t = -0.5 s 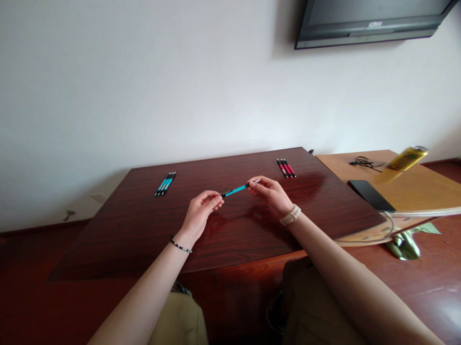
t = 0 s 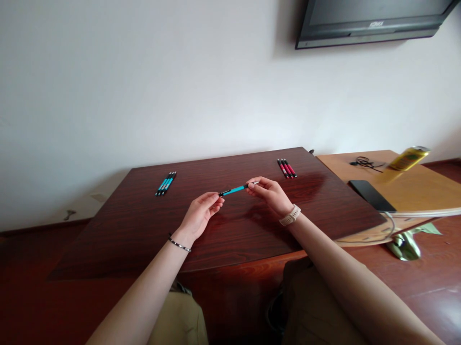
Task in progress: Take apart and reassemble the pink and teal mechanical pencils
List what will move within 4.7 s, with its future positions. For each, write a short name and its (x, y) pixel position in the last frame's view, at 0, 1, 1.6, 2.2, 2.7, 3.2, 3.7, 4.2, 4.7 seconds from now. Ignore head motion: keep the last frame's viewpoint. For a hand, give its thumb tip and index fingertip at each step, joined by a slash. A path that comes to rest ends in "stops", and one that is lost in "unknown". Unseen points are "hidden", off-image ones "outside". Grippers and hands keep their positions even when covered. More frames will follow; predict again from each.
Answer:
teal mechanical pencil: (237, 190) (239, 188) (239, 188) (239, 188) (238, 189) (246, 191) (248, 195) (257, 174) (274, 162)
left hand: (219, 196)/(219, 196) (222, 199)/(222, 197) (221, 195)/(223, 201) (223, 198)/(221, 198) (222, 196)/(219, 196) (235, 210)/(233, 209) (249, 221)/(253, 208) (261, 186)/(256, 183) (273, 168)/(269, 166)
right hand: (250, 186)/(248, 184) (250, 183)/(248, 181) (251, 181)/(250, 182) (251, 182)/(250, 182) (253, 178)/(258, 192) (255, 177)/(253, 187) (244, 189)/(242, 192) (259, 181)/(258, 173) (275, 181)/(272, 176)

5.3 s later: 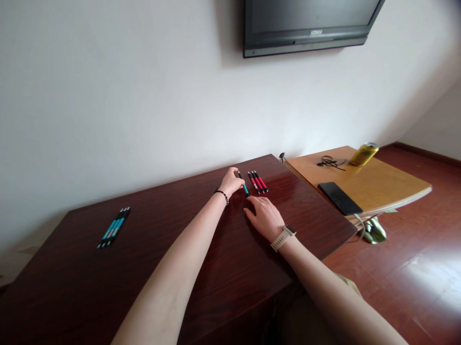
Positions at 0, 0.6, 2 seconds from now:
left hand: (246, 184)/(240, 171) (247, 182)/(245, 175) (120, 238)/(111, 238)
right hand: (247, 207)/(246, 199) (238, 213)/(248, 197) (222, 230)/(221, 214)

